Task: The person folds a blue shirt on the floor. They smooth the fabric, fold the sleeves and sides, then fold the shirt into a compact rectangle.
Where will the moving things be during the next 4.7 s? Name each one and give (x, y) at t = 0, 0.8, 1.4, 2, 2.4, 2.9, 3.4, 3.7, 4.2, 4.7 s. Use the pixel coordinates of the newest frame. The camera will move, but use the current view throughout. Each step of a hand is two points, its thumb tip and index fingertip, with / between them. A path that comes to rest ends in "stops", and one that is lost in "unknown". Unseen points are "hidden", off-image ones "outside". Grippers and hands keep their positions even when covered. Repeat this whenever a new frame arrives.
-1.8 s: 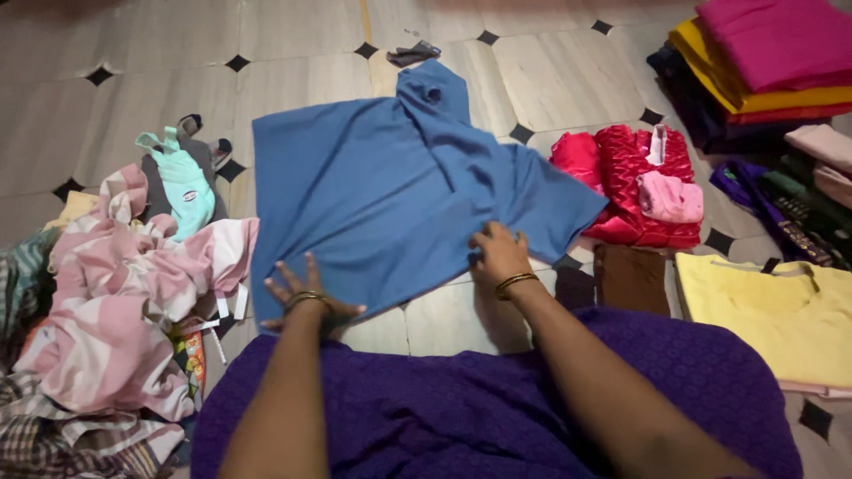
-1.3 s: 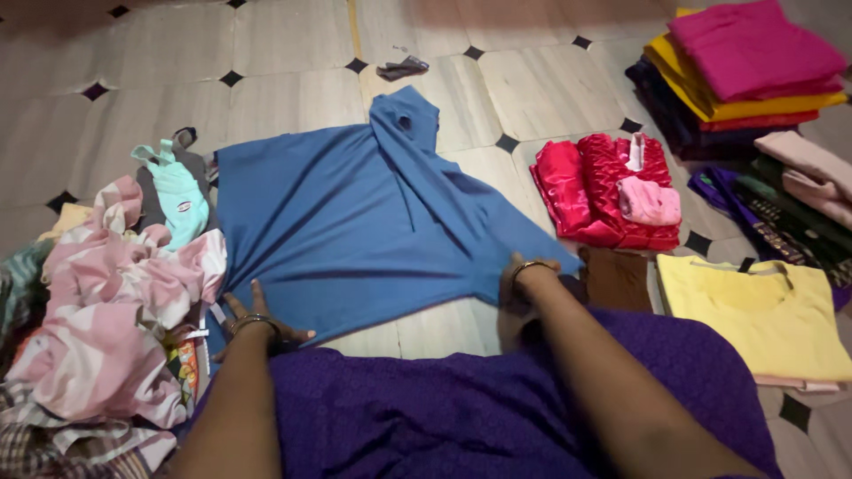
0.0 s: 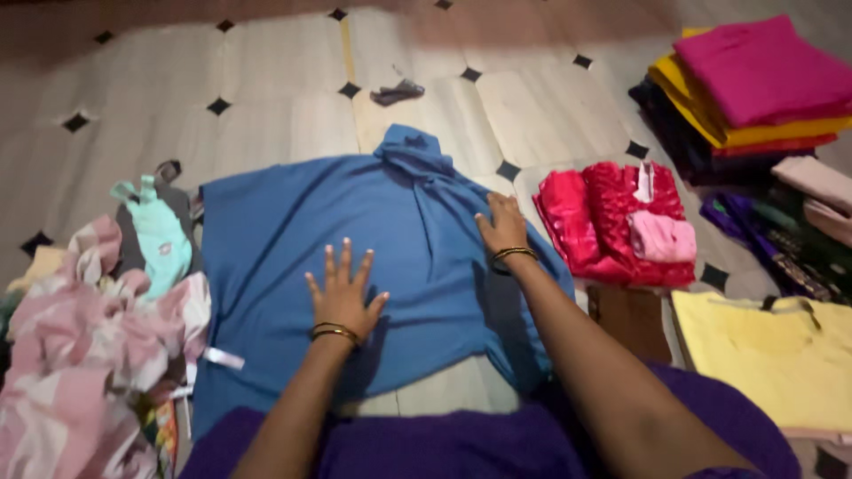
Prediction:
blue T-shirt: (373, 273) (382, 278) (399, 301) (398, 304) (399, 309) (399, 271) (399, 288) stops
left hand: (386, 298)/(366, 251) (392, 249)/(360, 221) (360, 296)/(316, 271) (341, 222)/(327, 195) (350, 250)/(354, 232) (312, 178)/(305, 137) (388, 251)/(361, 222) (379, 237)/(351, 210) (365, 258)/(337, 231) (238, 274)/(226, 232)
right hand: (475, 215)/(486, 191) (476, 225)/(474, 191) (486, 256)/(508, 232) (457, 173)/(450, 159) (431, 205)/(431, 190) (495, 128)/(496, 116) (494, 211)/(510, 184) (450, 223)/(467, 195) (442, 226)/(456, 198) (350, 270)/(345, 232)

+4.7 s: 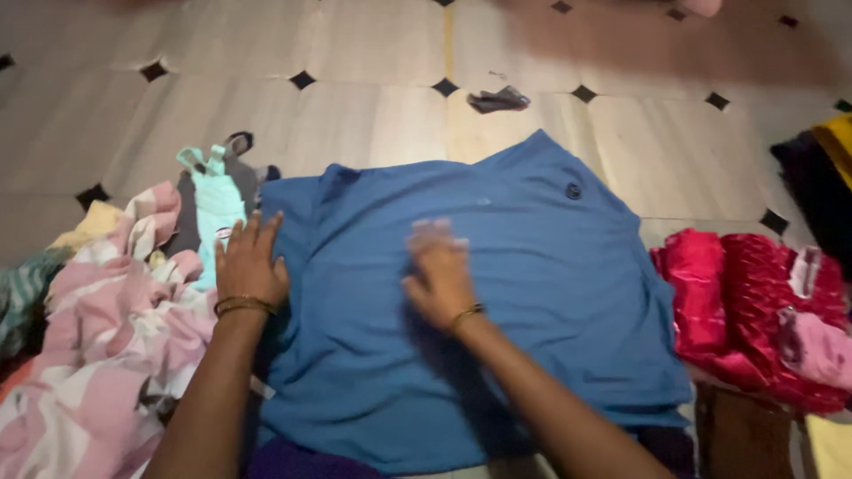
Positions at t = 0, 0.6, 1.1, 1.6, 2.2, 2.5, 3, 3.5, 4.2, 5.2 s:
blue T-shirt: (459, 306) (455, 325) (445, 308) (453, 288) (425, 230) (418, 217) (427, 239) (432, 233) (441, 244) (446, 250)
left hand: (282, 260)/(277, 212) (231, 286)/(209, 260) (183, 329)/(162, 301) (343, 390)/(327, 332) (318, 248)/(300, 209) (398, 262)/(384, 215) (385, 352)/(324, 294) (399, 357)/(353, 302) (380, 339)/(368, 286) (251, 370)/(211, 359)
right hand: (409, 282)/(411, 237) (222, 407)/(208, 338) (265, 374)/(254, 352) (496, 286)/(510, 262) (486, 197)/(511, 168) (451, 227)/(467, 192) (565, 302)/(588, 269) (598, 322)/(633, 308) (564, 346)/(572, 306) (466, 380)/(470, 334)

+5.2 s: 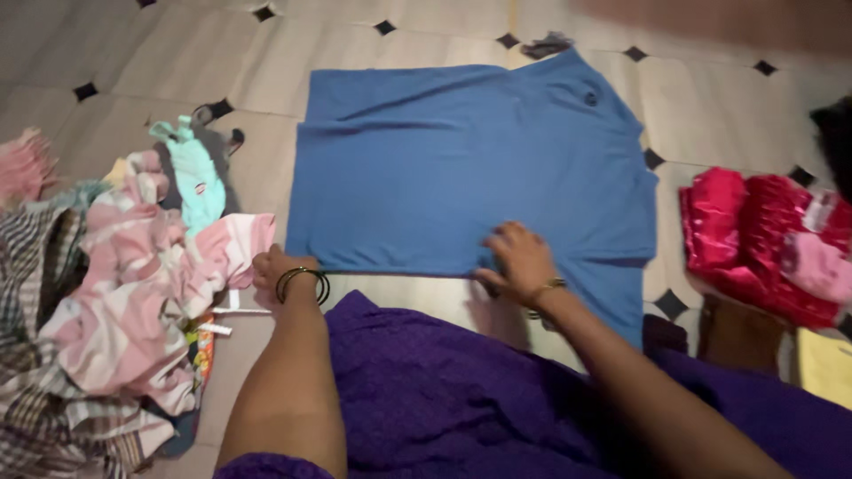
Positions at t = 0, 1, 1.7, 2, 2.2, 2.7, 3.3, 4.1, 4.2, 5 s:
blue T-shirt: (473, 173) (473, 175) (474, 178) (467, 191) (454, 186) (457, 179) (468, 209) (474, 236) (474, 233) (470, 218)
left hand: (310, 258)/(280, 248) (342, 250)/(337, 233) (365, 282)/(344, 238) (386, 246)/(364, 202) (402, 222)/(380, 180) (395, 223)/(370, 183) (387, 273)/(363, 228) (417, 216)/(410, 186) (407, 210)/(391, 176) (377, 147)/(363, 116)
right hand: (480, 276)/(487, 243) (468, 254)/(477, 226) (534, 273)/(561, 242) (496, 237)/(515, 206) (445, 213)/(458, 181) (451, 219)/(465, 181) (499, 265)/(516, 230) (419, 217)/(421, 187) (432, 202)/(436, 170) (419, 143)/(432, 116)

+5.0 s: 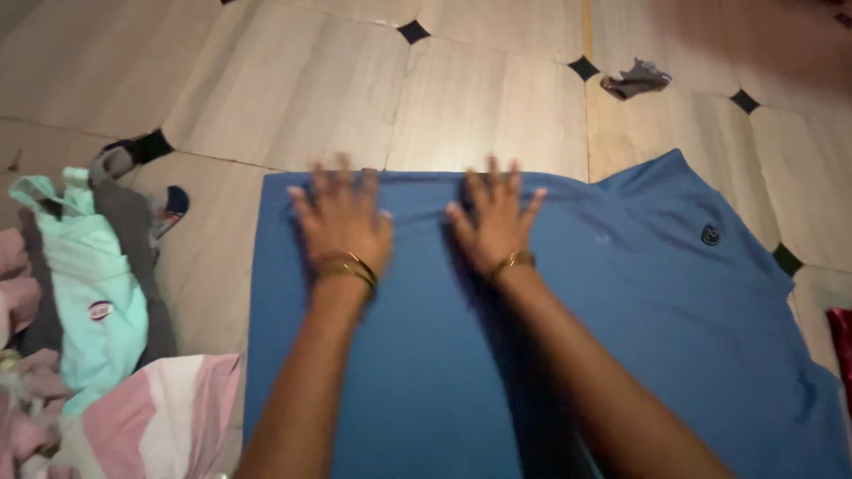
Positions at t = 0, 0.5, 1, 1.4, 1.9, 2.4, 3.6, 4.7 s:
blue T-shirt: (526, 339) (518, 355) (518, 364) (545, 364) (541, 364) (542, 355) (550, 338) (542, 329)
left hand: (386, 214)/(366, 162) (372, 225)/(334, 168) (394, 235)/(354, 184) (585, 300)/(590, 246) (591, 283)/(570, 220) (583, 279)/(570, 215) (580, 253)/(563, 210) (605, 192)/(622, 140)
right hand: (449, 208)/(470, 166) (500, 231)/(520, 192) (529, 257)/(541, 213) (579, 254)/(592, 212) (639, 180)/(668, 155) (640, 218)/(653, 196) (641, 245)/(673, 217) (636, 251)/(665, 222)

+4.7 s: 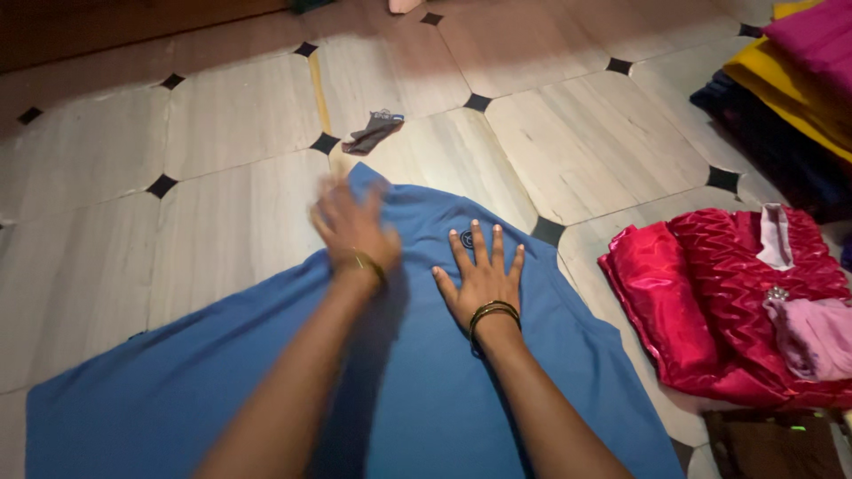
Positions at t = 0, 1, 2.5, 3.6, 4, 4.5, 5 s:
blue T-shirt: (379, 386) (364, 420) (384, 447) outside (366, 467) (367, 458) (357, 477)
left hand: (388, 229)/(377, 179) (397, 333)/(355, 275) (414, 258)/(407, 220) (250, 402)/(240, 365) (169, 405)/(178, 363) (86, 430)/(32, 415) (29, 419)/outside
right hand: (434, 270)/(452, 230) (413, 253)/(423, 208) (406, 286)/(454, 230) (372, 322)/(364, 275) (356, 244)/(354, 219) (485, 240)/(509, 230) (422, 205)/(439, 185)

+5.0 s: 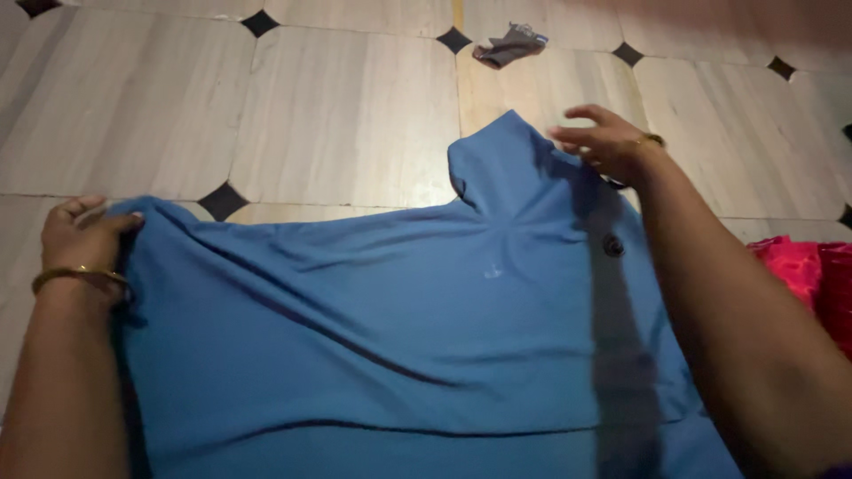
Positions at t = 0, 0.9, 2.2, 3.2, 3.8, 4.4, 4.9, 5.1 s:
blue T-shirt: (419, 366) (429, 349) (425, 357) (504, 341) (508, 346) (517, 344) (506, 345) (529, 344)
left hand: (138, 215)/(110, 202) (123, 236)/(116, 213) (600, 334)/(603, 297) (614, 417)/(627, 384) (566, 358)/(569, 331) (484, 319)/(484, 295) (440, 277)/(435, 246) (487, 286)/(497, 236)
right hand: (554, 135)/(567, 122) (647, 72)/(641, 59) (614, 171)/(625, 162) (644, 189)/(632, 172) (679, 186)/(661, 173) (673, 174)/(665, 166) (652, 208)/(629, 199) (640, 205)/(612, 205)

